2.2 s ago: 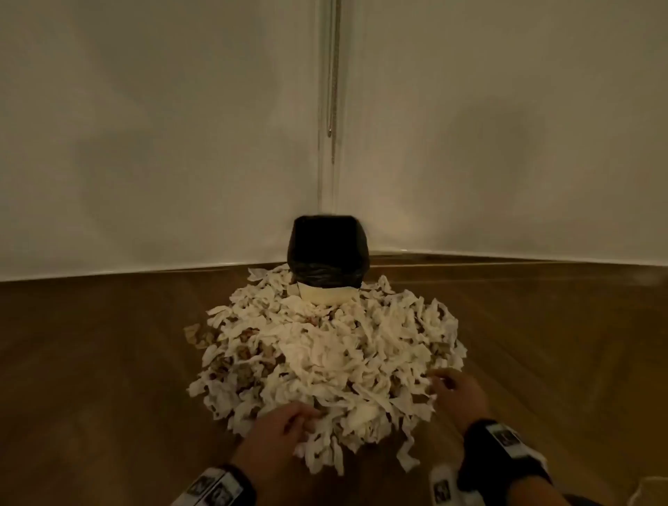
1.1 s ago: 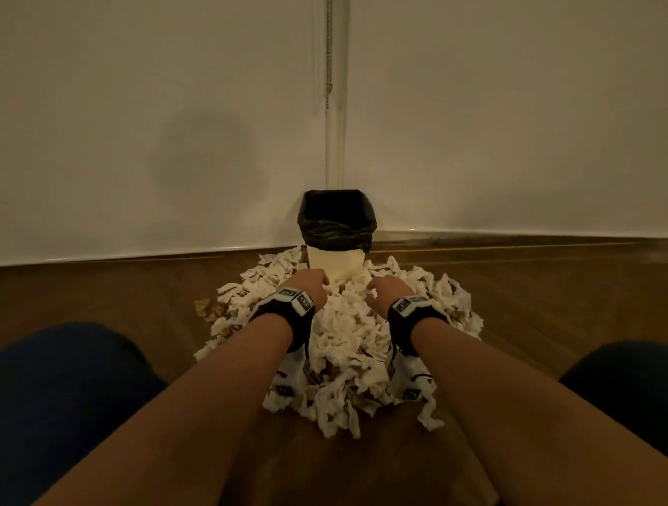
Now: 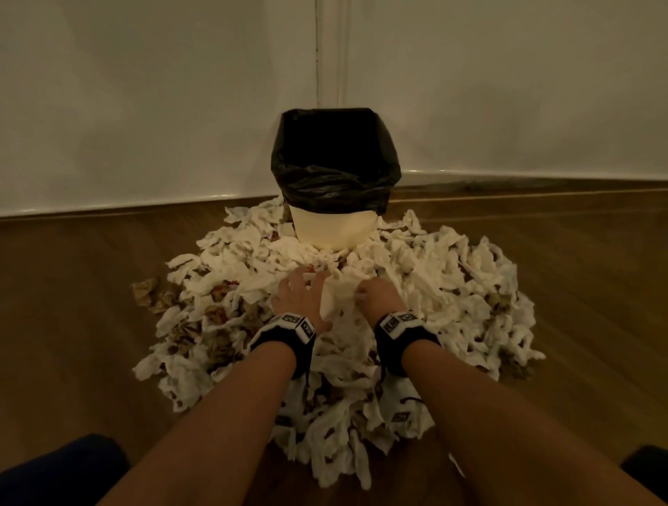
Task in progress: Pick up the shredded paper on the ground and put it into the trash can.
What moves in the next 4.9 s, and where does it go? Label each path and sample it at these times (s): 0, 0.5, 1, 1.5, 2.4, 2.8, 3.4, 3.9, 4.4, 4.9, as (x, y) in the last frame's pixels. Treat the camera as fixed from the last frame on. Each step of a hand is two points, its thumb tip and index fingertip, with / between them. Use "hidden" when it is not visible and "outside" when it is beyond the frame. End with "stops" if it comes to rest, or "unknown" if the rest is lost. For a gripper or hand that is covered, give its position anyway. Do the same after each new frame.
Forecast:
bunch of white shredded paper: (342, 292) (359, 287) (360, 240) (350, 107) (341, 128) (341, 157) hidden hidden hidden hidden
handful of white shredded paper: hidden hidden hidden hidden hidden hidden hidden hidden (400, 338) (418, 320)
left hand: (332, 323)/(325, 273) (320, 309)/(328, 301) (310, 240)/(328, 228) (289, 119)/(308, 89) (311, 126)/(312, 112) (308, 126)/(290, 113) (333, 268)/(351, 266) (343, 346)/(352, 338) (332, 347)/(346, 336) (339, 313)/(337, 311)
right hand: (361, 291)/(358, 296) (389, 299)/(384, 290) (405, 245)/(401, 231) (413, 89)/(406, 76) (373, 114)/(368, 104) (388, 143)/(381, 120) (425, 277)/(410, 282) (385, 369)/(392, 347) (406, 366)/(403, 372) (422, 323)/(423, 314)

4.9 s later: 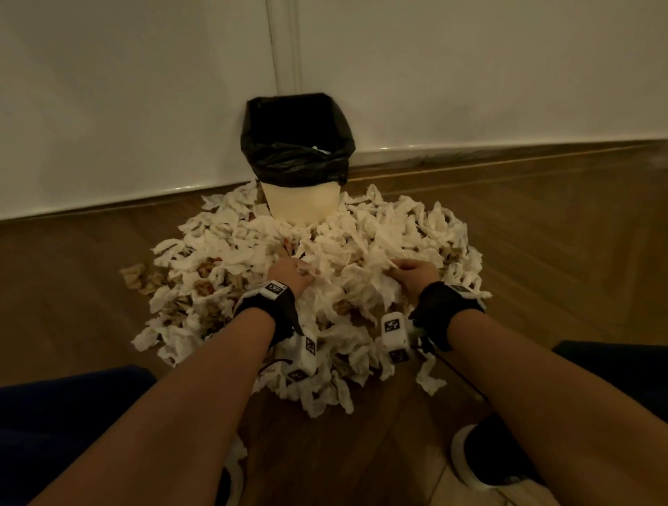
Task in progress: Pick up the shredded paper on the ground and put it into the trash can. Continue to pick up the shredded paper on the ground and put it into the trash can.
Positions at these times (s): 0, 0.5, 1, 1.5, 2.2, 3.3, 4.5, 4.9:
handful of white shredded paper: (319, 280) (283, 247) (274, 208) (247, 102) (273, 121) hidden hidden hidden
handful of white shredded paper: (380, 269) (379, 238) (370, 198) (347, 90) (311, 121) hidden hidden hidden
left hand: (313, 271)/(311, 271) (283, 246)/(279, 244) (264, 201)/(259, 195) (231, 87)/(231, 92) (259, 99)/(279, 113) (337, 278)/(350, 282) (373, 366)/(376, 361) (382, 339)/(387, 332)
right hand: (383, 270)/(384, 265) (386, 241)/(388, 234) (379, 202)/(379, 193) (357, 89)/(360, 84) (329, 120)/(328, 136) (424, 294)/(411, 281) (417, 358)/(425, 356) (416, 347)/(424, 345)

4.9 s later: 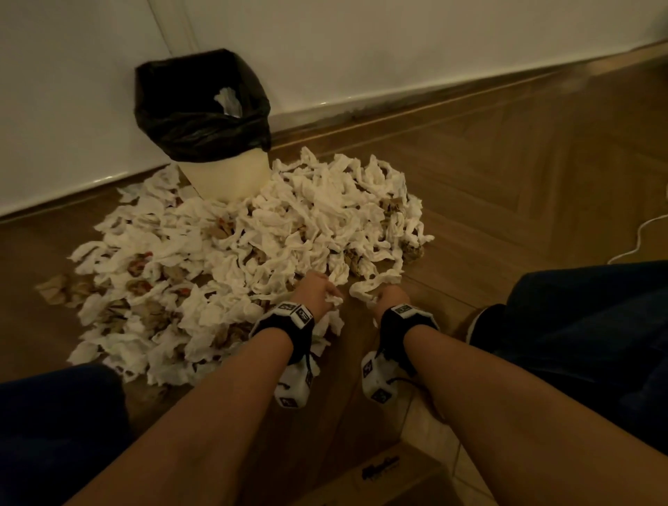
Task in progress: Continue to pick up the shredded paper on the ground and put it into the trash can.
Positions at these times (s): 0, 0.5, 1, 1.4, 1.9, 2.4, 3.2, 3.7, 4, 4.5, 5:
small wad of white paper: (332, 300) (278, 236) (167, 97) hidden hidden hidden hidden hidden hidden hidden hidden
small wad of white paper: (373, 302) (347, 234) (237, 81) hidden hidden hidden hidden hidden hidden hidden hidden
left hand: (335, 301)/(339, 293) (281, 231)/(280, 228) (170, 90)/(165, 92) (153, 88)/(133, 63) (268, 192)/(281, 201) (306, 289)/(318, 288) (313, 287)/(307, 282) (286, 268)/(303, 266) (280, 284)/(290, 274) (262, 249)/(270, 247) (257, 245)/(265, 245)
right hand: (370, 301)/(377, 298) (336, 239)/(339, 230) (226, 82)/(226, 82) (272, 109)/(269, 96) (355, 218)/(342, 210) (356, 280)/(373, 272) (330, 333)/(334, 296) (354, 304)/(356, 306) (350, 291)/(347, 294) (351, 278)/(343, 281) (359, 255)/(354, 259)

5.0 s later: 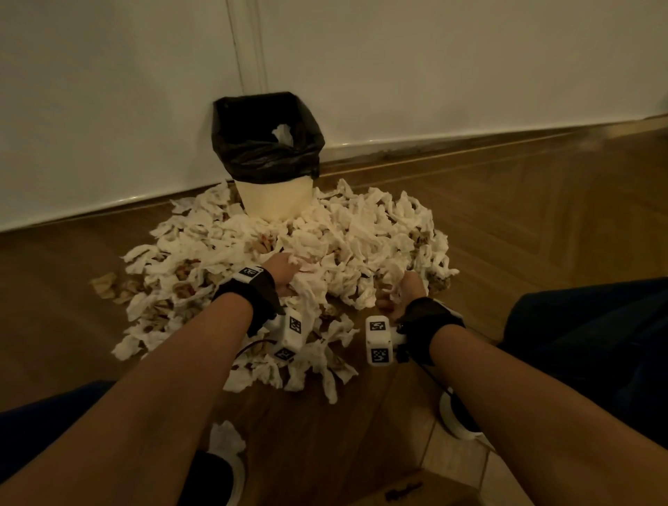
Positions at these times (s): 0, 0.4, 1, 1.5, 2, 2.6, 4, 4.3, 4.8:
torn white paper piece: (227, 437) (227, 437) (227, 437) (227, 437) (227, 437) (227, 437) (227, 437) (224, 445) (219, 459)
left hand: (301, 261)/(306, 262) (301, 248)/(308, 259) (291, 261)/(302, 249) (297, 260)/(292, 249) (298, 253)/(281, 248) (260, 218)/(260, 224) (225, 307)/(233, 300) (223, 391)/(220, 384) (237, 458)/(211, 448)
right hand: (393, 279)/(391, 282) (372, 289)/(369, 292) (378, 280)/(381, 305) (373, 299)/(370, 288) (362, 279)/(358, 284) (338, 238)/(350, 225) (275, 263)/(274, 271) (251, 312)/(254, 316) (222, 348)/(221, 346)

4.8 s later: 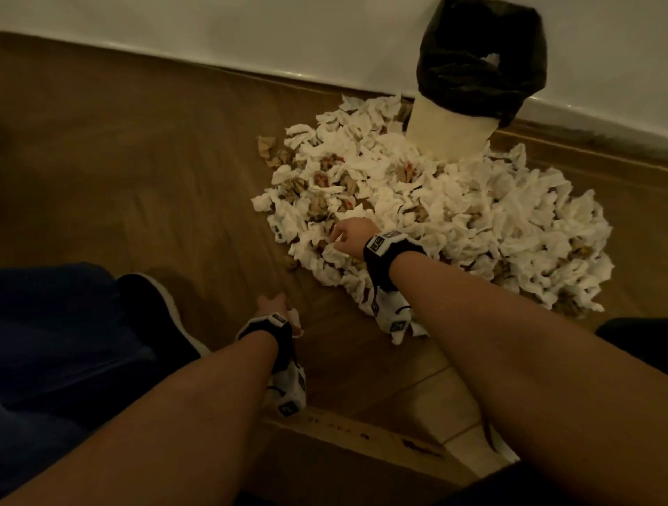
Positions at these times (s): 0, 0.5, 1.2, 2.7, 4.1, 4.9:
torn white paper piece: (294, 321) (283, 309) (310, 249) hidden hidden hidden
clump of white shredded paper: hidden (322, 261) (353, 239) hidden hidden hidden
crumpled white paper strips: hidden hidden hidden hidden (389, 308) (395, 270)
left hand: (302, 331)/(286, 312) (292, 315)/(284, 313) (303, 246)/(321, 241) (463, 39)/(480, 12) (390, 293)/(395, 296) (402, 254)/(397, 248)
right hand: (334, 241)/(332, 240) (319, 294)/(320, 271) (368, 228)/(361, 218) (554, 72)/(555, 44) (442, 287)/(442, 287) (406, 322)/(438, 284)

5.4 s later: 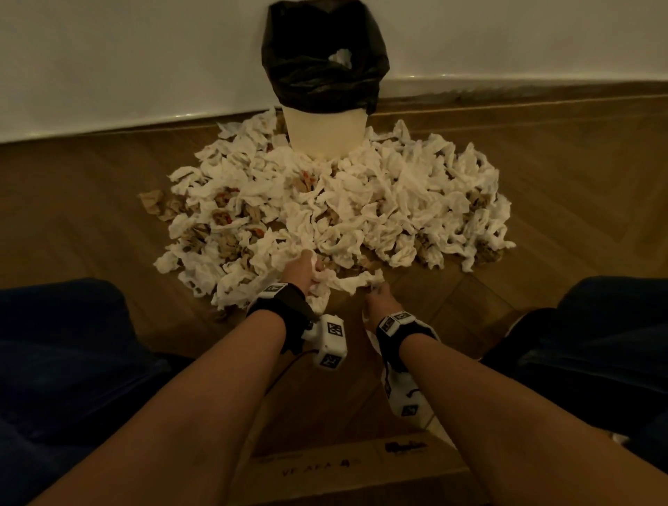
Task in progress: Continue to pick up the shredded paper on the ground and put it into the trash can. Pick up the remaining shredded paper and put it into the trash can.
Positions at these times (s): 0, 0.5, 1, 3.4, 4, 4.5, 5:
crumpled white paper strips: (323, 282) (327, 268) (313, 253) hidden hidden hidden hidden
long white paper strip: (367, 287) (367, 299) (379, 266) hidden hidden hidden hidden
small white paper scrap: hidden hidden hidden (322, 291) (279, 316) (281, 316) (304, 302)
left hand: (311, 250)/(324, 265) (320, 260)/(325, 240) (307, 239)/(319, 236) (305, 240)/(308, 245) (277, 319)/(265, 318) (285, 315)/(279, 318) (292, 297)/(289, 297)
right hand: (365, 312)/(368, 296) (383, 287)/(382, 291) (392, 260)/(390, 264) (399, 305)/(403, 308) (368, 382)/(383, 345) (373, 324)/(372, 331) (386, 282)/(386, 294)

